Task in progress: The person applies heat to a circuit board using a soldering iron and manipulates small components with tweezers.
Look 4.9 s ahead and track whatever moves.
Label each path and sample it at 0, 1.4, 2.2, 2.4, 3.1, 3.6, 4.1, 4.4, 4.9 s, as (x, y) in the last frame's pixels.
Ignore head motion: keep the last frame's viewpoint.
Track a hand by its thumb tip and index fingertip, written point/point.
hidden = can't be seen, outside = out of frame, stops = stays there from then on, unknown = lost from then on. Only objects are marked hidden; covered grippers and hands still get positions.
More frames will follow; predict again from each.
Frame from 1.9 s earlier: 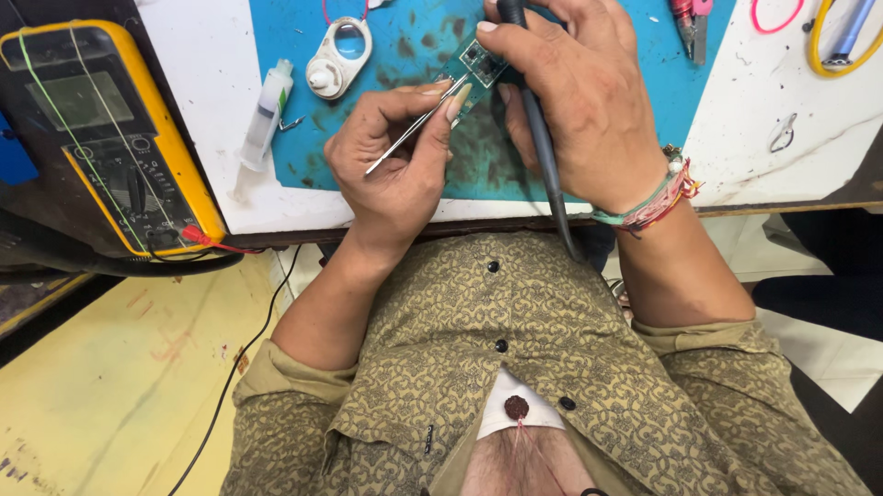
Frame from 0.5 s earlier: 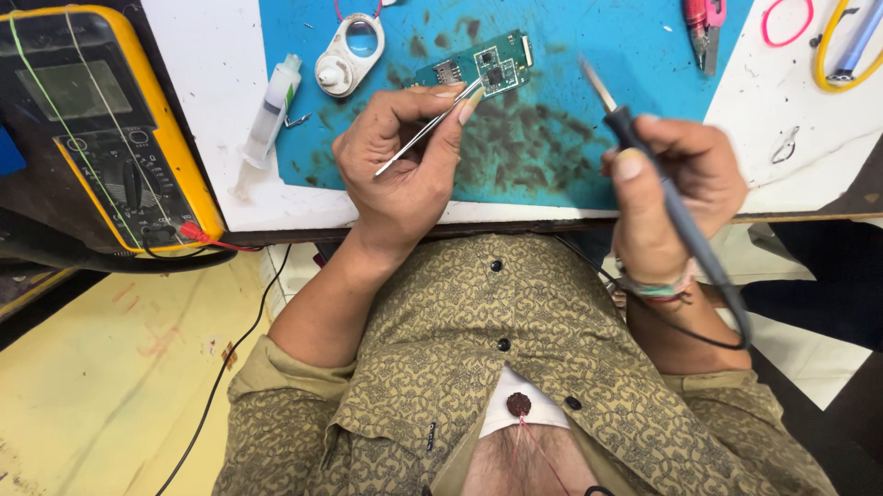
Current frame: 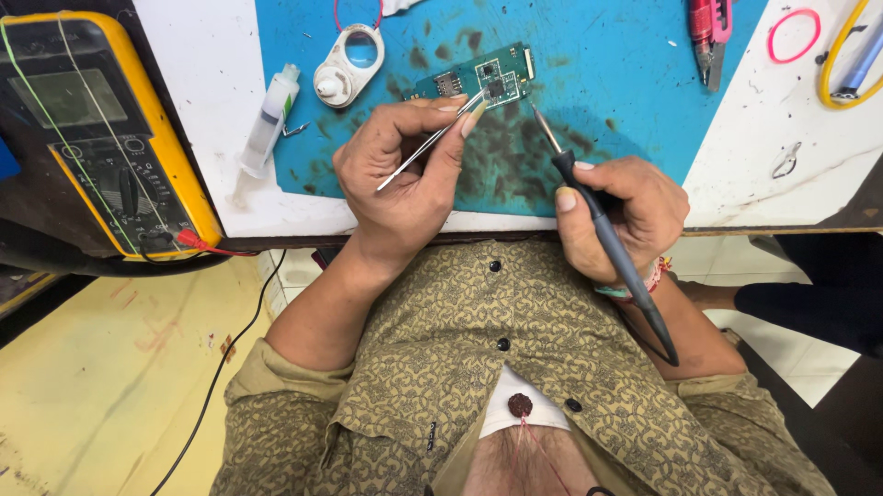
metal tweezers: (430, 141) (433, 143) (424, 140) (423, 140) (416, 135) (415, 136) (416, 137) (409, 149) (414, 163)
grey soldering iron: (599, 220) (591, 222) (591, 222) (591, 222) (591, 223) (591, 223) (592, 224) (595, 221) (565, 222)
left hand: (463, 121)/(448, 116) (466, 123)/(450, 121) (457, 123)/(440, 117) (457, 123)/(439, 116) (451, 119)/(433, 112) (450, 120)/(431, 113) (450, 119)/(432, 115) (443, 131)/(426, 130) (442, 138)/(425, 136)
right hand: (567, 184)/(587, 168) (556, 186)/(574, 171) (555, 186)/(573, 171) (555, 185)/(572, 170) (555, 186)/(573, 171) (555, 186)/(573, 171) (555, 186)/(573, 171) (558, 189)/(574, 170) (521, 184)/(535, 166)

